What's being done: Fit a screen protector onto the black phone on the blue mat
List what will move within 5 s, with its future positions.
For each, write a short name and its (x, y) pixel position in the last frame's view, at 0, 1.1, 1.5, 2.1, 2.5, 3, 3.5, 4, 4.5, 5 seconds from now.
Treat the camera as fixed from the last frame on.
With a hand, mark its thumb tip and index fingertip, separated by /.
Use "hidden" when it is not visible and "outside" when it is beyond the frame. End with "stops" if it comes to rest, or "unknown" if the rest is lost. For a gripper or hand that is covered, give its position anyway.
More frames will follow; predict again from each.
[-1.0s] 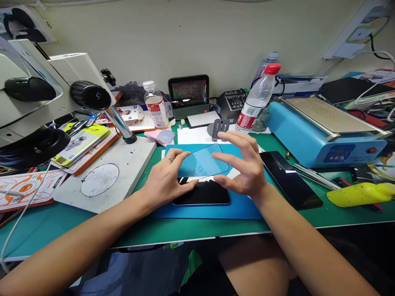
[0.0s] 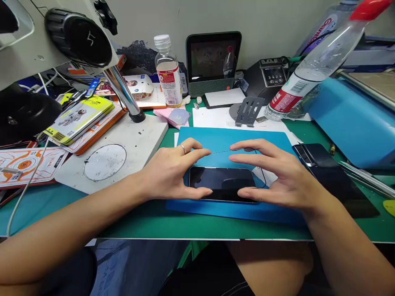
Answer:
clear glass screen protector: (227, 171) (236, 183) (229, 185) (228, 184) stops
left hand: (209, 188)/(211, 154) (198, 206)/(198, 165) (197, 201)/(197, 170) (199, 203)/(194, 172) (198, 201)/(195, 172) (199, 202)/(195, 173) (199, 201)/(195, 173) (199, 202)/(195, 172) (199, 202)/(195, 173) (198, 195)/(195, 173)
right hand: (238, 189)/(230, 162) (246, 201)/(250, 154) (241, 201)/(243, 156) (244, 199)/(245, 160) (249, 201)/(251, 161) (249, 201)/(251, 163) (249, 201)/(247, 165) (248, 200)/(246, 164) unknown

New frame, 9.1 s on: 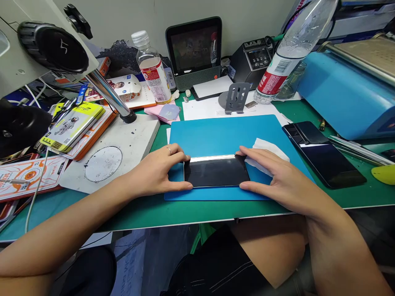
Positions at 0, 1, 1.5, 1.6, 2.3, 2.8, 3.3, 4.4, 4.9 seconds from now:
left hand: (191, 184)/(189, 163) (192, 189)/(190, 160) (191, 186)/(191, 159) (191, 186)/(191, 160) (192, 186)/(191, 154) (193, 186)/(191, 158) (192, 185)/(191, 157) (197, 190)/(191, 171) (194, 189)/(192, 167)
right hand: (240, 181)/(237, 148) (239, 187)/(238, 148) (237, 186)/(236, 150) (237, 188)/(237, 150) (239, 188)/(236, 152) (239, 185)/(235, 151) (240, 185)/(236, 150) (214, 200)/(203, 175) (236, 199)/(228, 179)

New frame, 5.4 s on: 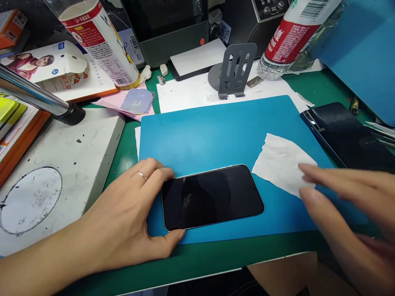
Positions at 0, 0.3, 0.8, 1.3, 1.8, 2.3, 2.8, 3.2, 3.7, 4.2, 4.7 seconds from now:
white cleaning wipe: (285, 164) (280, 163) (281, 170) (198, 213) (221, 213) (218, 209) (222, 197) (223, 194) (219, 185) (225, 195) (217, 187)
left hand: (176, 220)/(175, 183) (177, 219)/(173, 184) (180, 223)/(170, 187) (179, 223)/(169, 190) (180, 225)/(171, 189) (182, 226)/(171, 191) (182, 230)/(172, 193) (183, 229)/(175, 192) (183, 227)/(172, 195) (180, 225)/(173, 192) (181, 223)/(172, 193)
right hand: (296, 197)/(288, 173) (286, 170)/(276, 160) (303, 162)/(294, 164) (174, 268)/(181, 218) (179, 269)/(198, 206) (181, 266)/(197, 207) (191, 251)/(202, 196) (186, 250)/(204, 195) (186, 237)/(202, 188) (180, 260)/(204, 190) outside/(204, 191)

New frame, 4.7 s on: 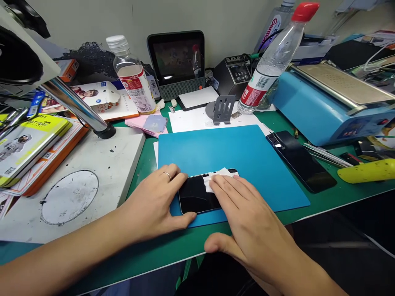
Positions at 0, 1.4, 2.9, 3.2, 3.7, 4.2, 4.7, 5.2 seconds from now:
white cleaning wipe: (220, 178) (242, 187) (250, 194) (237, 190) (227, 200) (254, 204) (245, 206) (260, 201)
right hand: (200, 253)/(211, 184) (212, 237)/(229, 183) (228, 232)/(235, 192) (211, 233)/(224, 192) (207, 249)/(213, 203) (229, 245)/(239, 208) (212, 250)/(232, 233) (234, 233)/(246, 205)

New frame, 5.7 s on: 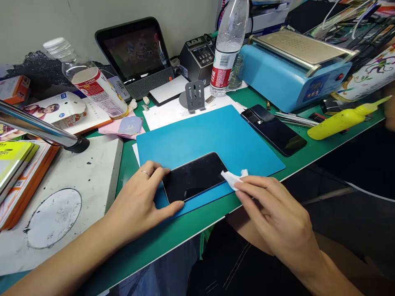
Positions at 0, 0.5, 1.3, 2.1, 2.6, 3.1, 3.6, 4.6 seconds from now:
white cleaning wipe: (235, 178) (225, 176) (234, 172) (223, 168) (223, 172) (196, 163) (193, 159) (193, 168)
right hand: (242, 193)/(234, 184) (231, 186)/(222, 178) (241, 175)/(232, 168) (229, 179)/(222, 174) (227, 184)/(221, 176) (200, 171)/(197, 172) (196, 164)/(191, 165) (197, 175)/(195, 179)

